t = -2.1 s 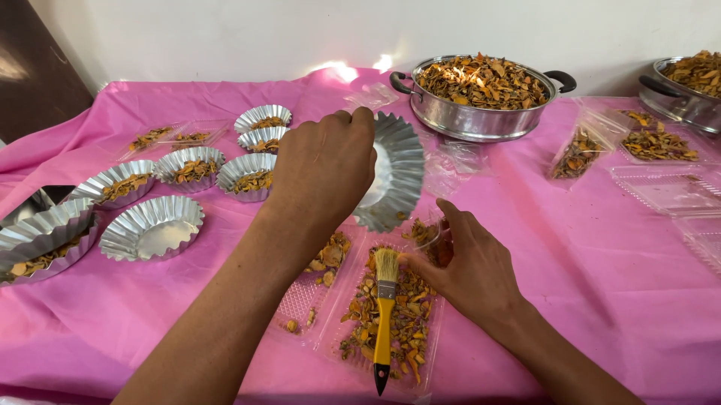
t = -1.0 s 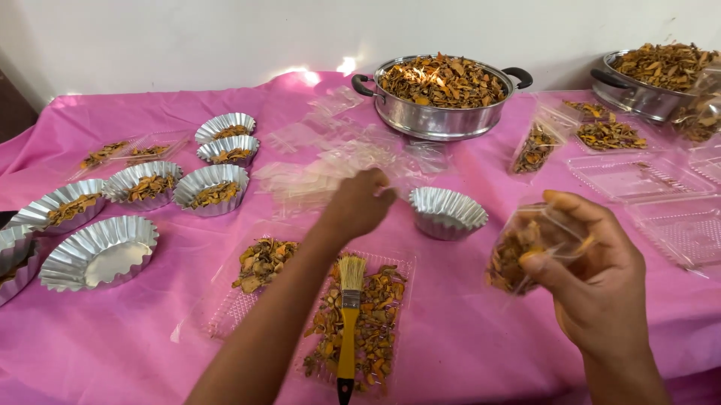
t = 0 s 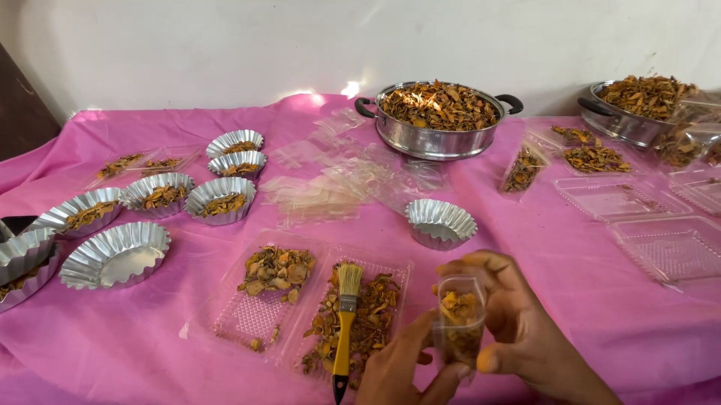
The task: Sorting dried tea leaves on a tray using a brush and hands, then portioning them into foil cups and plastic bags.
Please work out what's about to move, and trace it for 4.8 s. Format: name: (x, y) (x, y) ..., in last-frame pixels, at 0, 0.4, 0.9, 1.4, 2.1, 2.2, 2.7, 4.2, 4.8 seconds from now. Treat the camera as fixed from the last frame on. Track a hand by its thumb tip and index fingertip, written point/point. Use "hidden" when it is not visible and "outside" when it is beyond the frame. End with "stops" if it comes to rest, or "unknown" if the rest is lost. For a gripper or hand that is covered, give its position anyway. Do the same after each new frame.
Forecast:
small zip bag of dried leaves: (460, 323) (468, 343) (390, 353) (469, 347) (450, 355) (447, 357) (444, 366) (452, 363) (455, 367)
left hand: (460, 365)/(444, 312) (443, 362)/(442, 345) (328, 288)/(315, 278) (452, 324)/(401, 320) (429, 328)/(424, 336) (428, 330)/(422, 338) (425, 342)/(425, 343) (435, 342)/(409, 350) (443, 354)/(420, 351)
right hand: (470, 367)/(456, 277) (446, 394)/(431, 338) (545, 316)/(515, 255) (469, 356)/(454, 302) (457, 328)/(447, 313) (454, 330)/(443, 318) (449, 331)/(442, 328) (457, 328)/(444, 326) (452, 340)/(447, 348)

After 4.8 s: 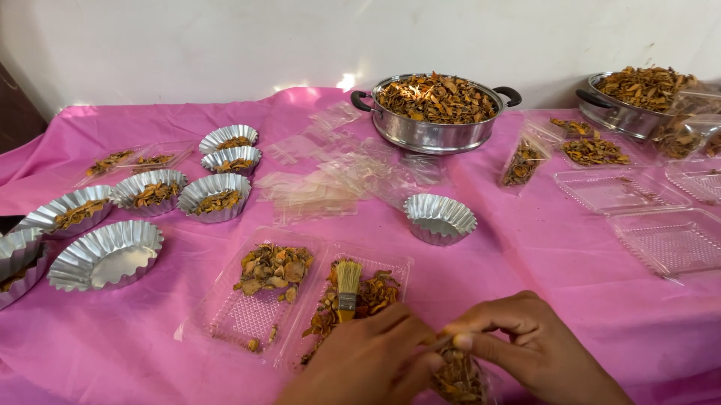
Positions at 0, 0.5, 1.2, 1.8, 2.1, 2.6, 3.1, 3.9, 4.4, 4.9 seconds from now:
small zip bag of dried leaves: (457, 371) (476, 368) (531, 253) (582, 186) (586, 174) (568, 175) stops
yellow-handled brush: (347, 304) (347, 304) (347, 304) (347, 304) (347, 304) (347, 304) (349, 316) (319, 313) (315, 318) (313, 313)
clear hinged tray of dried leaves: (304, 308) (304, 308) (304, 308) (304, 308) (304, 308) (304, 308) (304, 308) (304, 308) (330, 305) (334, 301)
left hand: (444, 356)/(420, 353) (446, 374)/(435, 360) (434, 299)/(409, 302) (353, 318)/(339, 335) (362, 326)/(346, 344) (345, 333)/(334, 348) (379, 363)/(346, 334) (309, 367)/(309, 340) (319, 356)/(319, 361) unknown
right hand: (453, 342)/(448, 350) (477, 333)/(463, 340) (574, 227)/(562, 247) (616, 175)/(611, 173) (619, 163)/(611, 158) (592, 176)/(618, 161) (415, 279)/(408, 266) (428, 262)/(434, 257) (387, 274)/(376, 251) (369, 272)/(379, 280)

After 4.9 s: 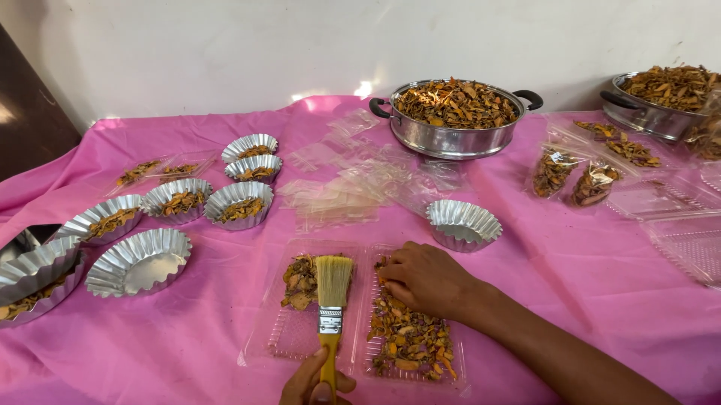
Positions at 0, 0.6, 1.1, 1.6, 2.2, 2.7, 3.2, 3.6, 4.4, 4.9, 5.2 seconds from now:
yellow-handled brush: (336, 327) (334, 323) (408, 334) (369, 325) (400, 335) (385, 336) (400, 343) (388, 336) (396, 350) (396, 340) (391, 340)
orange dried leaf piece: hidden hidden (417, 276) (425, 277) (439, 286) (445, 282) (442, 280) (442, 281) (442, 291) (450, 306) (451, 299)
right hand: (388, 283)/(399, 290) (412, 263)/(409, 268) (437, 267)/(431, 279) (447, 284)/(435, 272) (446, 298)/(437, 275) (455, 287)/(441, 269) (455, 281)/(441, 264) (455, 284)/(440, 268) (454, 290)/(438, 274) (456, 294)/(436, 286) (458, 294)/(438, 285)

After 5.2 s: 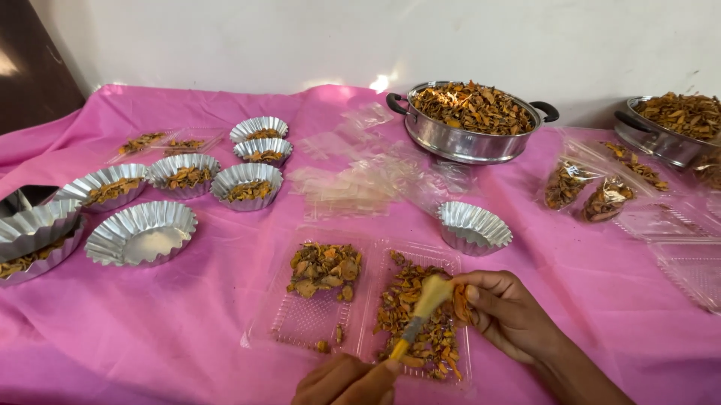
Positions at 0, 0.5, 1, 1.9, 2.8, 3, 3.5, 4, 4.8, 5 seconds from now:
yellow-handled brush: (407, 337) (397, 315) (382, 356) (381, 349) (381, 348) (379, 348) (382, 356) (385, 363) (420, 348) (415, 343)
orange dried leaf piece: (461, 303) (466, 315) (490, 331) (483, 328) (483, 329) (479, 330) (479, 337) (475, 333) (464, 320) (467, 317)
left hand: (396, 372)/(403, 368) (401, 355)/(398, 333) (464, 345)/(439, 333) (456, 333)/(443, 331) (455, 338)/(445, 332) (452, 334)/(438, 331) (448, 334)/(434, 338) (455, 341)/(434, 338) (451, 343)/(435, 331) (443, 339)/(422, 336)
right hand: (469, 298)/(449, 288) (475, 305)/(453, 292) (505, 327)/(489, 306) (501, 323)/(485, 305) (498, 326)/(482, 308) (495, 326)/(479, 309) (492, 333)/(479, 314) (491, 325)/(475, 309) (479, 323)/(468, 305) (485, 320)/(470, 300)

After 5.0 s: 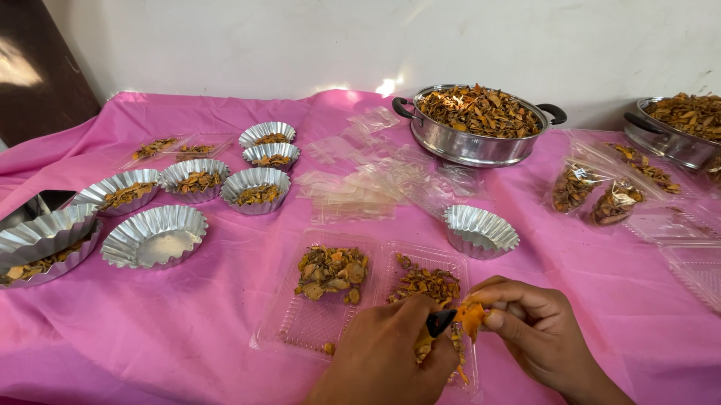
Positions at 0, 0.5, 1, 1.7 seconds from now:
yellow-handled brush: (419, 342) (434, 346) (422, 336) (393, 343)
orange dried leaf piece: (471, 316) (468, 308) (468, 301) (462, 299)
left hand: (447, 338)/(427, 335) (455, 340)/(445, 322) (457, 320)/(436, 319) (398, 350)/(398, 339)
right hand: (489, 319)/(475, 300) (486, 316)/(476, 295) (475, 305)/(469, 286) (472, 298)/(468, 283)

